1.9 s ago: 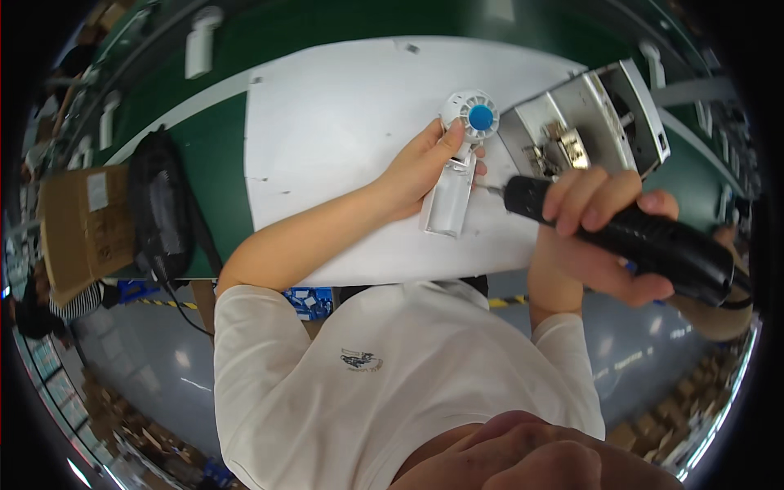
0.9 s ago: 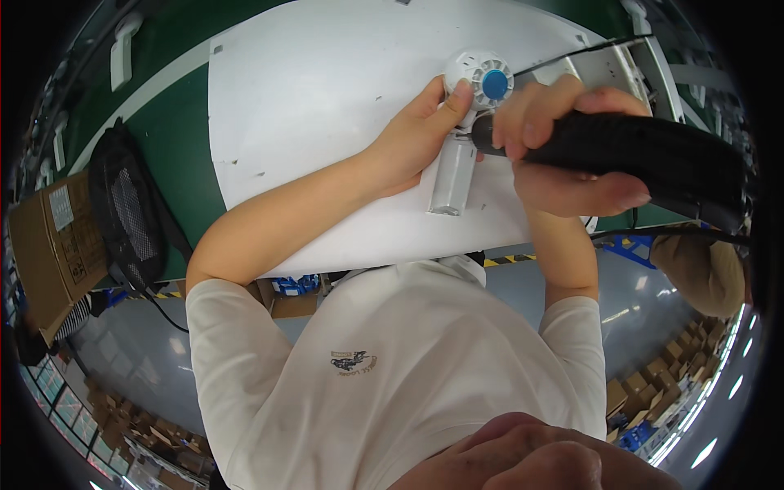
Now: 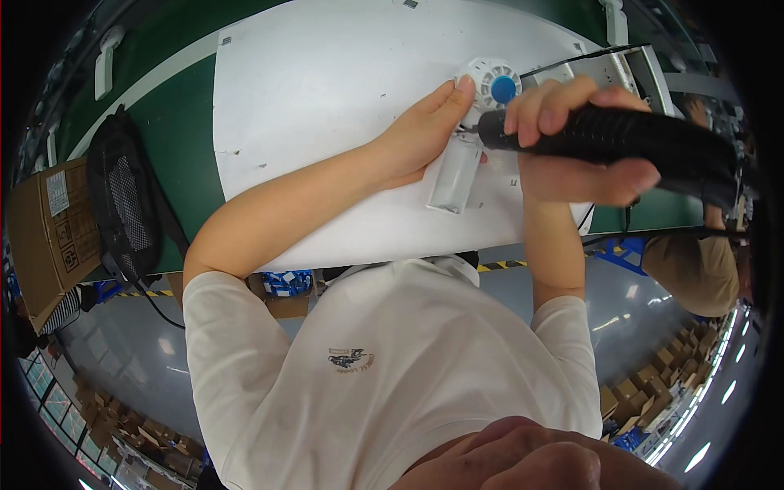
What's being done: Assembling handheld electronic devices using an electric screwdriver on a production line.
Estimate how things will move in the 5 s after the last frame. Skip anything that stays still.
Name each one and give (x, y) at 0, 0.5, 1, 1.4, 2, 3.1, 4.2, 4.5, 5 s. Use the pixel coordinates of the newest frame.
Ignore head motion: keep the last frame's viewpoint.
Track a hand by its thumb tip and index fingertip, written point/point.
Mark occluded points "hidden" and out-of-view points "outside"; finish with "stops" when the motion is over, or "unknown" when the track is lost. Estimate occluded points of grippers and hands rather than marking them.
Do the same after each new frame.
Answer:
black electric screwdriver: (606, 137) (602, 130) (602, 133) (687, 199) (671, 214) (634, 210) (654, 227) (653, 231) (612, 162)
white handheld fan: (469, 132) (464, 133) (467, 134) (424, 68) (70, 106) stops
white handheld fan: hidden hidden hidden outside outside (471, 112) (125, 39) stops
white handheld fan: (615, 21) (615, 21) (615, 21) (615, 21) (615, 21) hidden outside (475, 125) (467, 123)
left hand: (464, 74)/(492, 100) (459, 73)/(489, 112) (462, 72)/(492, 109) (421, 26)/(418, 30) outside (466, 73)/(476, 72) outside (459, 83)/(461, 77) (473, 86)/(484, 86)
right hand: (667, 200)/(604, 94) (653, 204)/(581, 92) (646, 198)/(572, 83) (719, 274)/(702, 162) (678, 281)/(680, 164) (674, 322)/(706, 204) (674, 295)/(690, 194) (678, 320)/(701, 213) (661, 247)/(648, 127)

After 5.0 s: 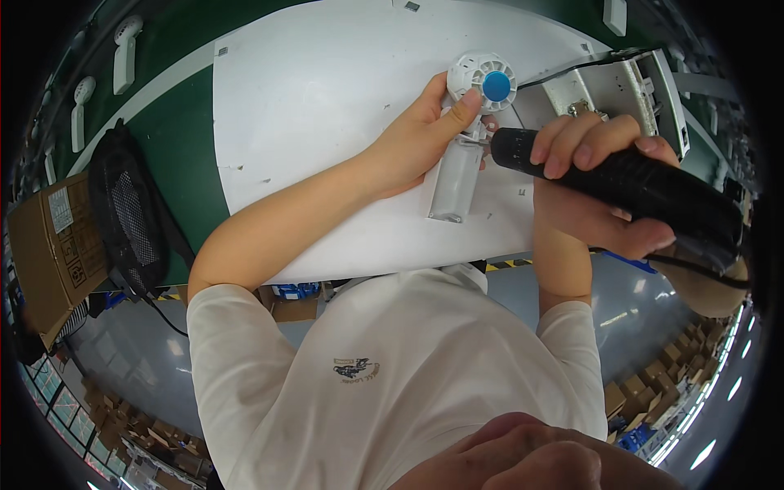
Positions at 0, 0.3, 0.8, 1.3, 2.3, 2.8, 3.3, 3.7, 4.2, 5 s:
black electric screwdriver: (619, 179) (610, 162) (684, 233) (628, 185) (684, 204) (694, 253) (614, 197) (640, 180) (687, 278) (613, 168)
white handheld fan: (468, 135) (465, 129) (512, 132) (481, 134) (496, 137) outside (37, 150) stops
white handheld fan: (615, 15) (615, 15) (615, 15) (615, 15) (615, 15) (615, 15) (615, 15) outside (512, 159) (464, 136)
left hand: (474, 94)/(486, 91) (479, 97)/(480, 83) (482, 99)/(487, 90) (483, 95)/(488, 87) (486, 93)/(492, 88) outside outside outside (448, 105)/(453, 93) (468, 90)/(487, 102)
right hand: (667, 268)/(658, 141) (660, 242)/(634, 118) (690, 293)/(701, 161) (668, 301)/(662, 149) (722, 271)/(719, 172) (681, 320)/(683, 199) (562, 234)/(639, 197) (571, 240)/(650, 196) (656, 312)/(661, 260) (664, 248)/(625, 127)

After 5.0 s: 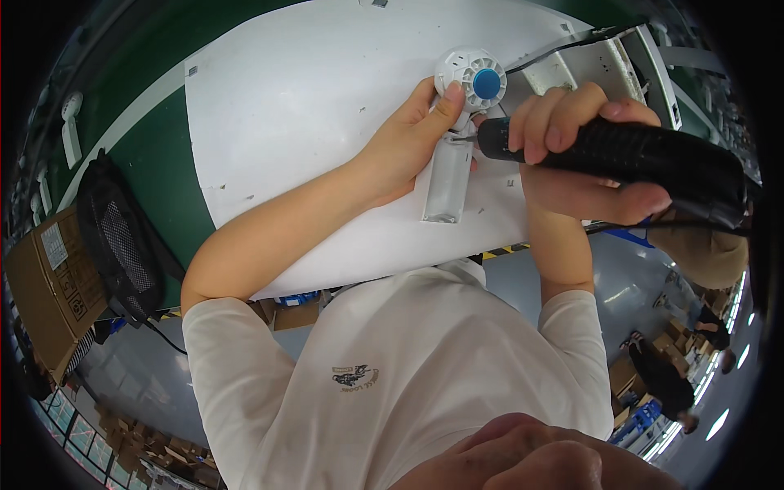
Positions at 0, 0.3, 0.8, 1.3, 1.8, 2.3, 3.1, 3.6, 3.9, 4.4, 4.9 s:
black electric screwdriver: (612, 153) (615, 137) (678, 192) (684, 197) (624, 160) (618, 111) (684, 217) (664, 240) (634, 182) (627, 171) (619, 159)
white handheld fan: (458, 132) (465, 131) (476, 131) (475, 138) (468, 140) (474, 141) (117, 19) stops
white handheld fan: hidden hidden hidden hidden hidden hidden outside (446, 111) (462, 131) stops
left hand: (458, 86)/(477, 95) (455, 88)/(478, 99) (461, 84)/(482, 99) (453, 78)/(484, 98) (451, 81)/(481, 97) (450, 82)/(480, 105) outside (453, 60)/(460, 70) (468, 87)/(479, 88) stops
right hand: (668, 226)/(622, 112) (660, 203)/(599, 91) (707, 266)/(699, 151) (726, 282)/(719, 147) (670, 248)/(628, 113) (658, 171)/(569, 69) (698, 263)/(684, 159) (695, 321)/(719, 222) (686, 274)/(681, 154) unknown

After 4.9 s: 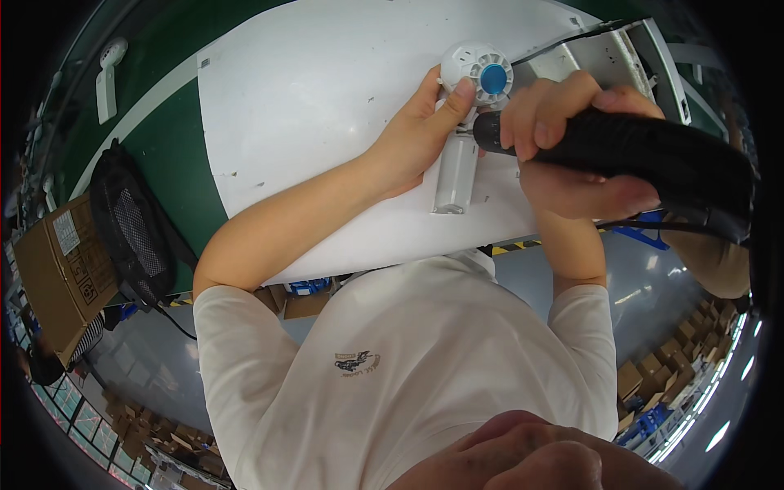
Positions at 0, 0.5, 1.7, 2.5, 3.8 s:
black electric screwdriver: (615, 147) (681, 200) (686, 187) (690, 234) (634, 178)
white handheld fan: (466, 126) (476, 129) (473, 90) (70, 131) (70, 131)
white handheld fan: outside outside outside outside (464, 123)
left hand: (468, 83)/(481, 81) (468, 81)/(485, 90) (466, 50)/(458, 48) (179, 23)/(153, 38) (467, 78)/(485, 86)
right hand: (656, 238)/(619, 104) (700, 271)/(706, 142) (724, 276)/(722, 148) (688, 323)/(689, 180) (681, 271)/(666, 143)

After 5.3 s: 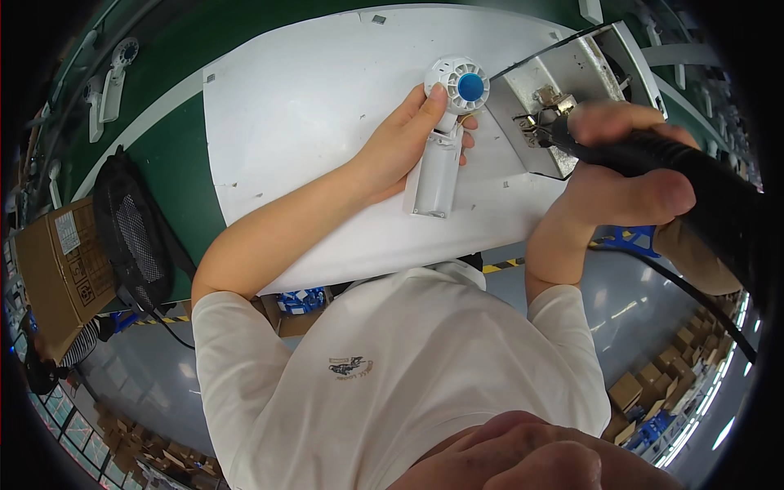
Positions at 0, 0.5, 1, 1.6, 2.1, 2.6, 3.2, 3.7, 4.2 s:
black electric screwdriver: (655, 162) (595, 144) (565, 100) (655, 154) (657, 219) (663, 203) (663, 210) (611, 162) (574, 139)
white handheld fan: (446, 134) (431, 135) (422, 134) (433, 148) (305, 29) (98, 101) stops
white handheld fan: (590, 10) (590, 10) (590, 10) (590, 10) (590, 10) (590, 10) outside (442, 133) (444, 141)
left hand: (442, 90)/(466, 97) (447, 85)/(475, 99) (433, 86)/(461, 105) (438, 87)/(470, 106) (335, 9)/(329, 3) outside outside (433, 89)/(450, 96) (449, 102)/(460, 104)
right hand: (686, 208)/(663, 99) (652, 226)/(595, 103) (627, 139)/(527, 57) (691, 235)/(674, 122) (655, 290)/(651, 163) (661, 249)/(640, 135) (668, 241)/(649, 140) (673, 238)/(631, 120) (646, 209)/(580, 99)

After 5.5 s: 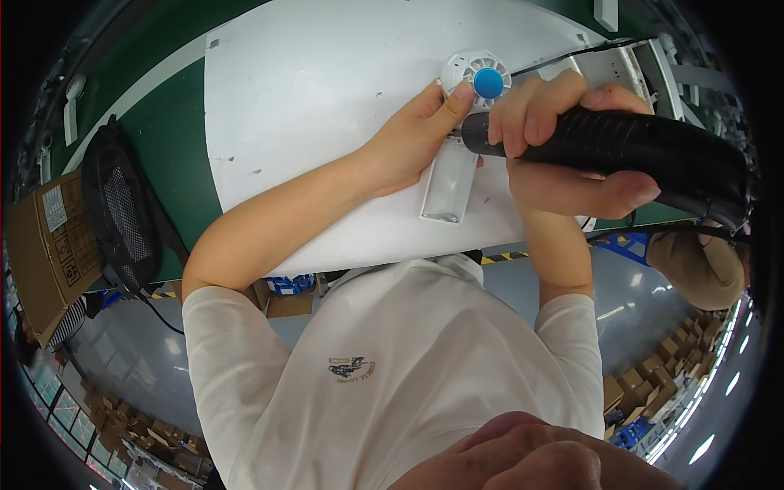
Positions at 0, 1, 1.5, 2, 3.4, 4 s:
black electric screwdriver: (606, 142) (621, 174) (597, 139) (692, 190) (628, 182) (602, 128)
white handheld fan: (461, 134) (453, 142) (452, 148) outside (126, 33) (126, 33)
left hand: (469, 89)/(483, 100) (467, 83)/(482, 92) (469, 91)/(484, 101) outside (467, 74)/(469, 66) (468, 80)/(467, 66)
right hand: (660, 225)/(598, 105) (684, 260)/(641, 135) (652, 206)/(580, 96) (712, 218)/(697, 119) (677, 287)/(682, 154) (665, 210)/(615, 95)

